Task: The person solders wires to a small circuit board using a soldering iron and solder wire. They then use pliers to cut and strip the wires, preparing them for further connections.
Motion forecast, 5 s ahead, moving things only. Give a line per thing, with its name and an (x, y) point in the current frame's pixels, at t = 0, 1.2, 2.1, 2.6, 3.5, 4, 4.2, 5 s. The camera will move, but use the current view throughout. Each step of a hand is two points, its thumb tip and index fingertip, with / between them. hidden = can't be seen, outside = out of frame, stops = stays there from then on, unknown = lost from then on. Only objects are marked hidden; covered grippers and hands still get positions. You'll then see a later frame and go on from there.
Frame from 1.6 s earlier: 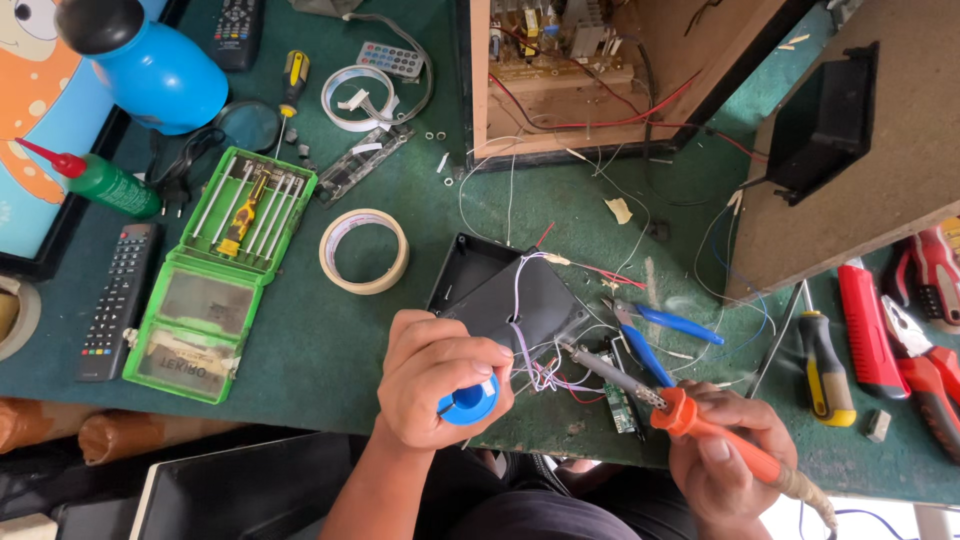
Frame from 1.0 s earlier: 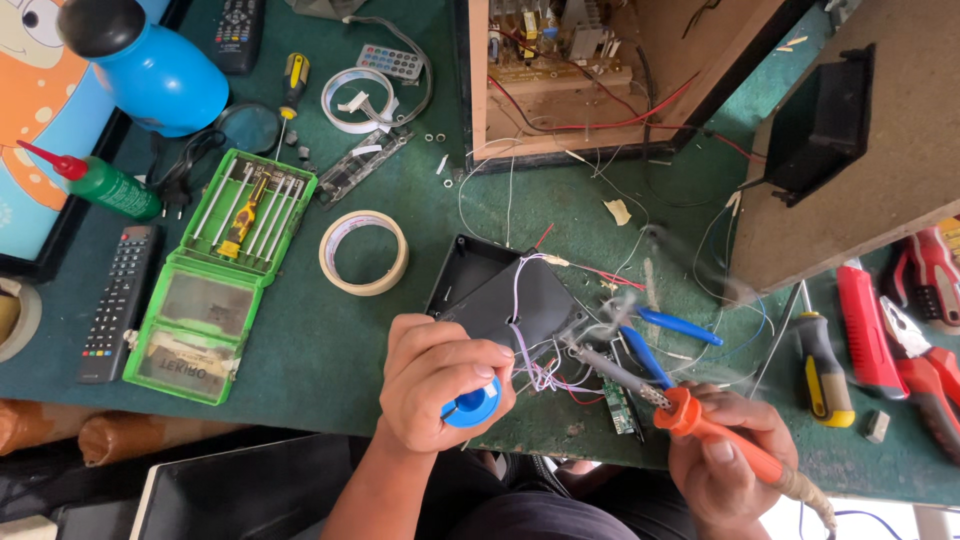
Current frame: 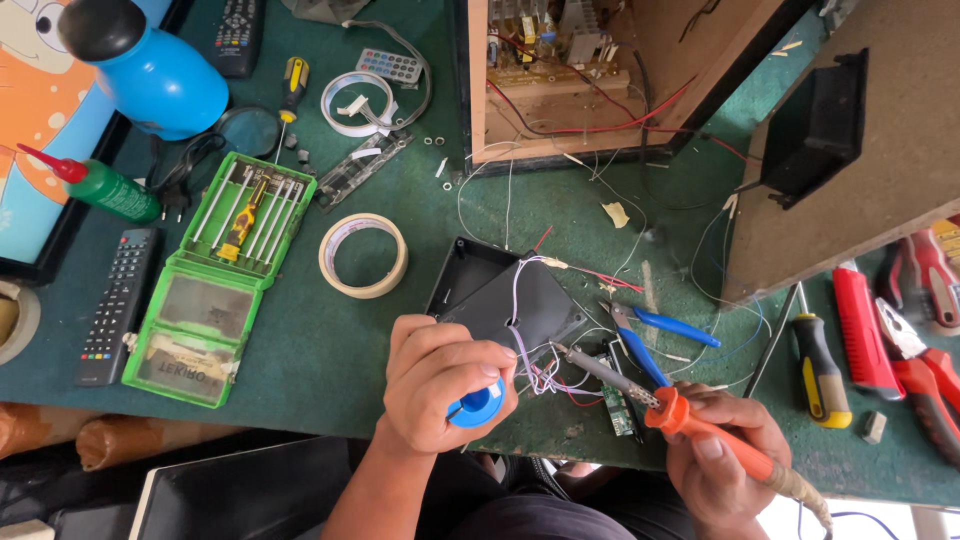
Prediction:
orange-handled soldering iron: (672, 411) (691, 393) (691, 388) (699, 383) (681, 397) (691, 410) (692, 423) (677, 423)
blue solder wire spool: (475, 402) (333, 373) (343, 404) (348, 384) (578, 528) (534, 491) (538, 487) (547, 476)
left hand: (509, 362)/(485, 379) (367, 342)/(324, 342) (470, 418)/(449, 416) (364, 377)/(311, 340) (621, 520)/(569, 476) (553, 426)/(535, 441) (549, 416)/(538, 441) (553, 409)/(548, 431)
right hand: (708, 442)/(701, 412) (727, 422)/(722, 401) (722, 410)/(716, 385) (734, 406)/(727, 383) (651, 451)/(700, 442) (726, 435)/(726, 411) (722, 445)/(718, 428) (705, 438)/(704, 422)

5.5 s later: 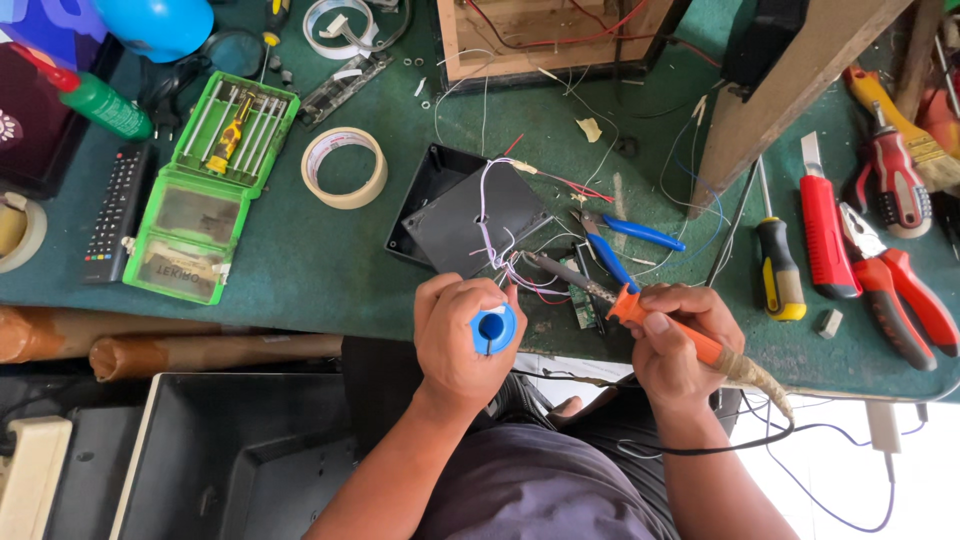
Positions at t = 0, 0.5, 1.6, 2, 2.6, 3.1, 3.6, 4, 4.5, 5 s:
orange-handled soldering iron: (629, 307) (626, 306) (625, 307) (625, 307) (623, 306) (623, 308) (643, 323) (689, 427) (710, 404) (705, 396)
blue solder wire spool: (494, 327) (495, 326) (496, 325) (496, 324) (495, 325) (463, 377) (292, 292) stops
short grey wire: (469, 304) (469, 304) (469, 304) (469, 304) (469, 304) (469, 304) (469, 304) (469, 304) (492, 293) (504, 329)
left hand: (507, 286)/(498, 297) (509, 286)/(499, 293) (509, 286)/(499, 293) (510, 286)/(500, 294) (507, 285)/(499, 293) (497, 337)/(470, 347) (335, 269)/(282, 262) (382, 310)/(358, 312) (487, 285)/(486, 294) (501, 341)/(495, 345)
right hand: (652, 320)/(654, 309) (651, 317)/(653, 309) (647, 316)/(647, 306) (646, 316)/(647, 308) (645, 315)/(647, 308) (649, 314)/(648, 307) (674, 337)/(670, 326) (727, 456)/(719, 436) (750, 434)/(741, 411) (747, 425)/(739, 404)

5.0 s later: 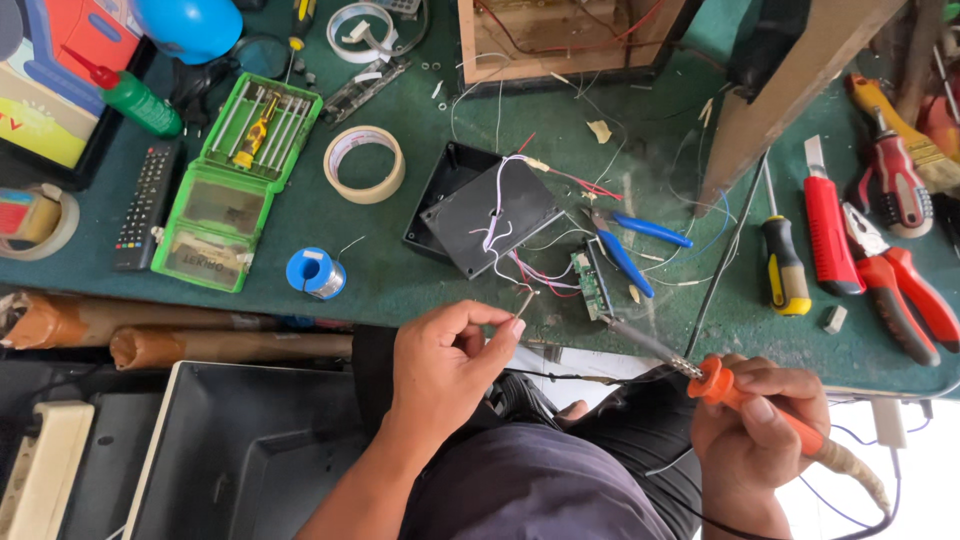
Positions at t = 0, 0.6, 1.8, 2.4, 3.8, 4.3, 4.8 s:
orange-handled soldering iron: (714, 382) (635, 367) (632, 381) (672, 399) (598, 296) (647, 288) (660, 276)
purple and white ribbon wire: (492, 229) (493, 236) (491, 237) (493, 236) (495, 231) (499, 184) (491, 236)
short grey wire: (523, 307) (504, 336) (496, 341) (492, 334) (532, 324) (566, 303) (581, 300)
left hand: (517, 326)/(511, 329) (509, 344)/(504, 350) (495, 357)/(489, 360) (491, 335)/(483, 330) (540, 339)/(531, 327) (503, 228)/(497, 218) (465, 259)/(469, 250)
right hand: (755, 410)/(747, 390) (664, 393)/(662, 374) (661, 403)/(658, 388) (708, 423)/(706, 408) (540, 346)/(587, 343) (578, 328)/(633, 329) (605, 320)/(647, 309)

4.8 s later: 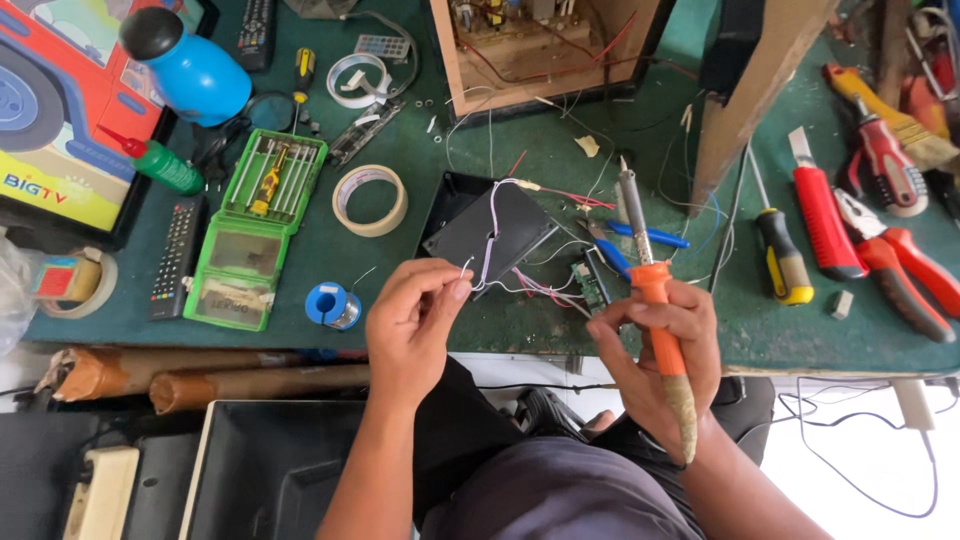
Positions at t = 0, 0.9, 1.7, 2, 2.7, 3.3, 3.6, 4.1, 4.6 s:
orange-handled soldering iron: (651, 279) (604, 294) (572, 311) (577, 311) (591, 324) (605, 306) (606, 314) (594, 325) (576, 334)
purple and white ribbon wire: (489, 256) (473, 268) (474, 266) (467, 268) (480, 281) (480, 270) stops
short grey wire: (579, 309) (548, 328) (524, 335) (525, 335) (538, 346) (554, 325) (555, 331) (547, 344) (537, 360)
left hand: (464, 281)/(468, 272) (472, 308)/(481, 297) (479, 322)/(487, 306) (467, 317)/(449, 297) (474, 353)/(474, 344) (493, 325)/(488, 313) (493, 324)/(501, 310) (520, 360)/(502, 316) (528, 356)/(505, 313)
right hand: (604, 327)/(642, 312) (568, 340)/(593, 325) (551, 346)/(557, 338) (553, 350)/(562, 338) (564, 361)/(578, 353) (577, 340)/(583, 337) (582, 344)/(585, 345) (574, 355)/(577, 355) (557, 364)/(562, 362)

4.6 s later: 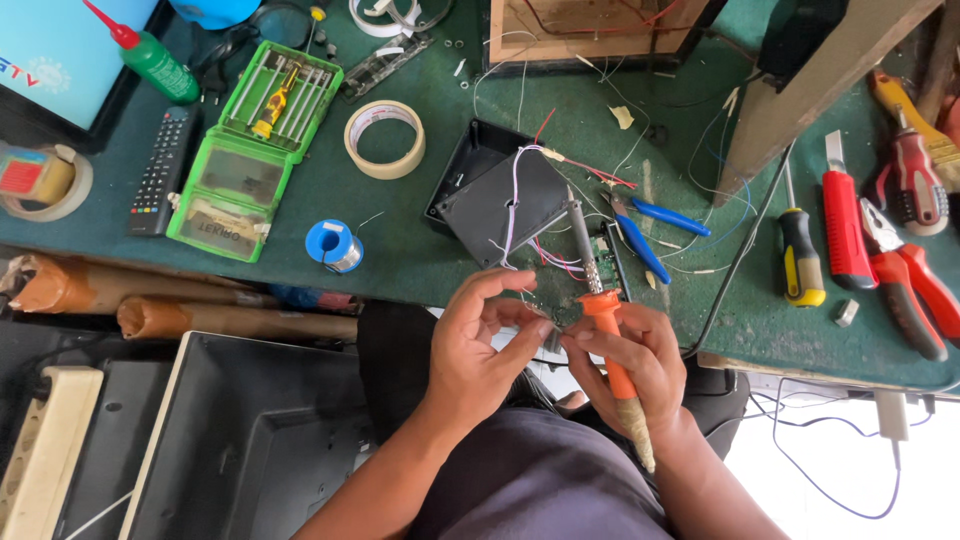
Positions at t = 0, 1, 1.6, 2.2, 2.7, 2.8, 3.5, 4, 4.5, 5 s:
orange-handled soldering iron: (600, 306) (594, 270) (610, 257) (606, 229) (621, 235) (642, 240) (689, 279) (694, 336) (674, 364) (667, 363)
short grey wire: (555, 328) (542, 318) (561, 341) (569, 338) (570, 340) stops
left hand: (545, 323)/(529, 276) (553, 331)/(544, 283) (553, 328)/(547, 283) (555, 322)/(549, 279) (553, 318)/(542, 282) (553, 319)/(540, 280) (550, 318)/(541, 285) stops
right hand: (574, 335)/(583, 333) (554, 317)/(577, 302) (572, 312)/(604, 294) (562, 294)/(603, 262) (573, 299)/(619, 275) (595, 301)/(639, 281) (653, 317)/(686, 321) (723, 377)/(733, 352) (709, 391)/(707, 374) (705, 387)/(696, 370)

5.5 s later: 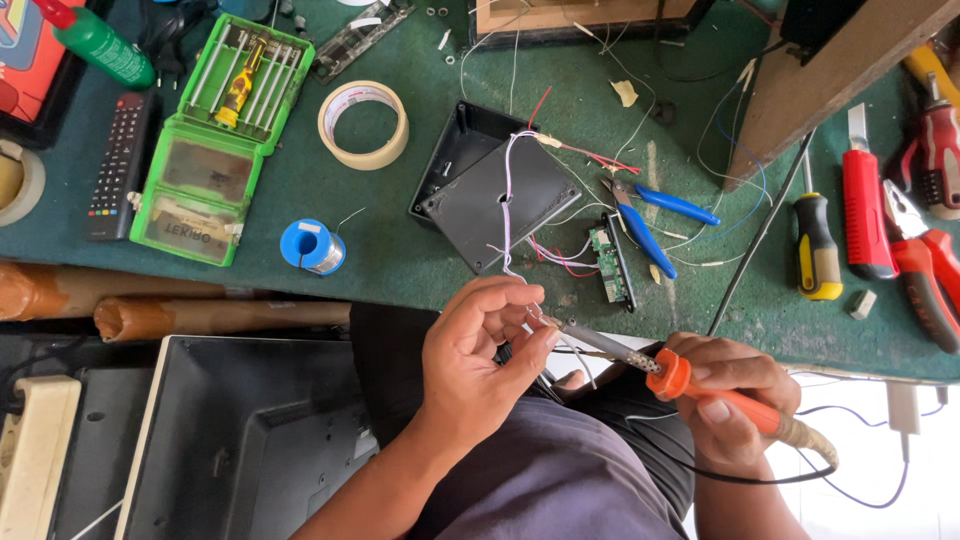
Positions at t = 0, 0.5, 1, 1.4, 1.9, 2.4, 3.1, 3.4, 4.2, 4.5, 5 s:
orange-handled soldering iron: (670, 375) (667, 374) (667, 373) (667, 372) (666, 371) (666, 370) (675, 370) (677, 371) (686, 370) (696, 374) (723, 435)
right hand: (712, 402)/(699, 381) (711, 402)/(696, 381) (709, 401)/(698, 382) (708, 398)/(700, 379) (707, 398)/(698, 379) (708, 398)/(698, 379) (718, 398)/(706, 378) (721, 398)/(709, 378) (731, 401)/(718, 378) (742, 400)/(725, 381) (773, 472)/(749, 441)

